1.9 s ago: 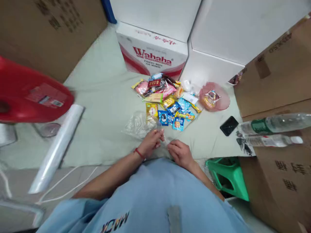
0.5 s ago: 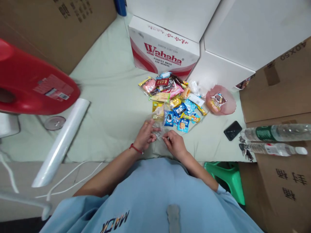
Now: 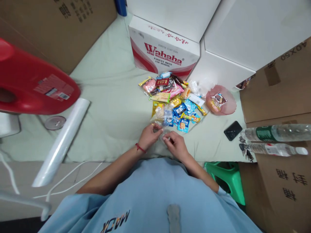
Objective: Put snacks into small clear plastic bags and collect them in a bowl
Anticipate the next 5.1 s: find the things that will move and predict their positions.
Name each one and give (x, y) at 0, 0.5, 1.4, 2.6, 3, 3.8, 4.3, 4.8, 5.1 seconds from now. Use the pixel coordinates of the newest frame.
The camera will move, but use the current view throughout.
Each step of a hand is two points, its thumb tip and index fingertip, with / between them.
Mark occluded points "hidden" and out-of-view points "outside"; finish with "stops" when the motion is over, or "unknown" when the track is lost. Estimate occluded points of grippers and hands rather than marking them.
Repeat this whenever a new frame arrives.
clear plastic wrap sheet: (161, 123) (162, 129) (154, 140) (164, 139) (158, 139) (159, 142) (162, 139) (160, 141) (157, 140)
pale pink snack in yellow-edged wrapper: (149, 85) (149, 85) (149, 85) (149, 85) (149, 85) (146, 87) (186, 89) (191, 115) (191, 115)
left hand: (165, 130)/(160, 129) (163, 131)/(159, 133) (119, 139)/(118, 134) (150, 136)/(153, 129) (145, 138)/(149, 128) (148, 143)/(150, 129) (146, 146)/(148, 129) (145, 149)/(149, 131) (146, 149)/(149, 132)
right hand: (164, 137)/(164, 140) (165, 124)/(167, 127) (179, 134)/(180, 136) (188, 133)/(188, 134) (179, 149)/(173, 147) (145, 87)/(144, 84) (184, 87)/(185, 89) unknown

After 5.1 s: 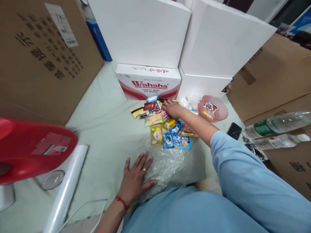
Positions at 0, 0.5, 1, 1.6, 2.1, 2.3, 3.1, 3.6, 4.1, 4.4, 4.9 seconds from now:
clear plastic wrap sheet: (163, 164) (166, 164) (167, 163) (166, 169) (160, 168) (159, 168) (166, 166) (159, 158) (152, 158) (153, 156) (151, 159)
bright pink snack packet: (164, 113) (175, 107) (201, 143) (170, 168) (165, 161) (164, 161) (169, 161) (169, 161) (167, 159) stops
left hand: (154, 178)/(153, 158) (156, 180)/(153, 156) (154, 178)/(150, 156) (155, 177)/(152, 159) (156, 178)/(150, 159) (155, 178)/(149, 158) (143, 186)/(149, 182) (137, 161)/(133, 158) (148, 182)/(151, 174) (163, 166)/(166, 158) (162, 165)/(165, 161)
right hand: (168, 109)/(163, 108) (183, 114)/(178, 103) (206, 147)/(203, 136) (172, 167)/(163, 159) (171, 167)/(164, 153) (170, 166)/(163, 153) (195, 172)/(191, 173) (186, 143)/(185, 142) (169, 151)/(168, 153) (166, 146)/(165, 145) (165, 152)/(162, 152)

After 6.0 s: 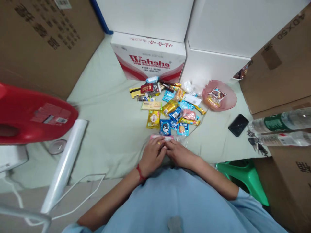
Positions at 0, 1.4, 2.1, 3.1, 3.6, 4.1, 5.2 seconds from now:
clear plastic wrap sheet: (163, 139) (155, 142) (153, 141) (184, 126) hidden hidden hidden
bright pink snack packet: (161, 139) (154, 142) (153, 141) (185, 126) (224, 97) (221, 101) (222, 102)
left hand: (164, 147)/(167, 143) (156, 142)/(157, 137) (145, 142)/(146, 137) (164, 140)/(162, 133) (137, 153)/(136, 148) (138, 153)/(138, 147) (138, 153)/(139, 147)
right hand: (166, 154)/(161, 153) (157, 142)/(154, 141) (159, 148)/(154, 141) (190, 128)/(189, 118) (225, 92)/(232, 91) (223, 100)/(225, 101) (221, 64)/(218, 70)

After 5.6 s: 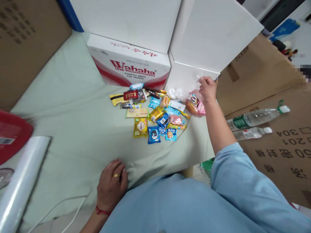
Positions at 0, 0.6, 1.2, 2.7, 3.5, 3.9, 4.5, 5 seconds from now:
clear plastic wrap sheet: (198, 82) (173, 133) (169, 139) (146, 141) (148, 141) (162, 155) (155, 157) (150, 151)
left hand: (124, 169)/(125, 165) (173, 136)/(170, 134) (161, 137)/(158, 139) (125, 137)/(136, 128) (114, 136)/(124, 129) (127, 140)/(140, 135) (139, 157)/(139, 152) (128, 144)/(134, 141)
right hand: (199, 78)/(198, 82) (179, 132)/(181, 132) (176, 136)/(176, 133) (166, 140)/(166, 135) (181, 142)/(182, 141) (193, 135)/(193, 135) (179, 146)/(178, 141) (187, 133)/(183, 128)

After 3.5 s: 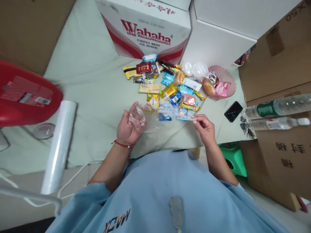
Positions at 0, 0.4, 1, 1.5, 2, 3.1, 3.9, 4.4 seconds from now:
clear plastic wrap sheet: (159, 116) (172, 131) (165, 133) (160, 126) (161, 126) (173, 129) (145, 121) (162, 130)
left hand: (128, 108)/(137, 102) (139, 112)/(152, 110) (151, 130)/(150, 126) (140, 117)/(146, 115) (150, 133)/(148, 120) (166, 125)/(160, 125) (134, 123)/(136, 111) (147, 122)/(141, 112)
right hand: (193, 121)/(193, 121) (207, 115)/(206, 116) (190, 126)/(189, 122) (201, 113)/(196, 109) (181, 118)/(177, 115) (196, 127)/(196, 127) (198, 122)/(192, 114) (178, 119)/(176, 116)

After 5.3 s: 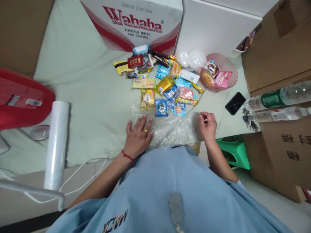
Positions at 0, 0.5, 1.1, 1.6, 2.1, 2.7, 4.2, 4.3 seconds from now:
clear plastic wrap sheet: (170, 131) (164, 131) (164, 131) (153, 135) (160, 132) (156, 124) (153, 127) (152, 125)
golden yellow snack packet: (165, 85) (165, 86) (173, 101) (161, 125) (164, 124) (164, 124) (160, 122) (157, 122)
left hand: (152, 132)/(153, 120) (148, 132)/(150, 120) (148, 132)/(149, 120) (138, 137)/(138, 124) (142, 150)/(148, 145) (136, 117)/(133, 113) (149, 120)/(145, 118) (147, 124)/(145, 125)
right hand: (197, 118)/(196, 115) (172, 88)/(165, 86) (177, 105)/(171, 93) (165, 133)/(159, 119) (186, 147)/(180, 138) (182, 111)/(180, 110) (163, 132)/(158, 130) (163, 133)/(158, 131)

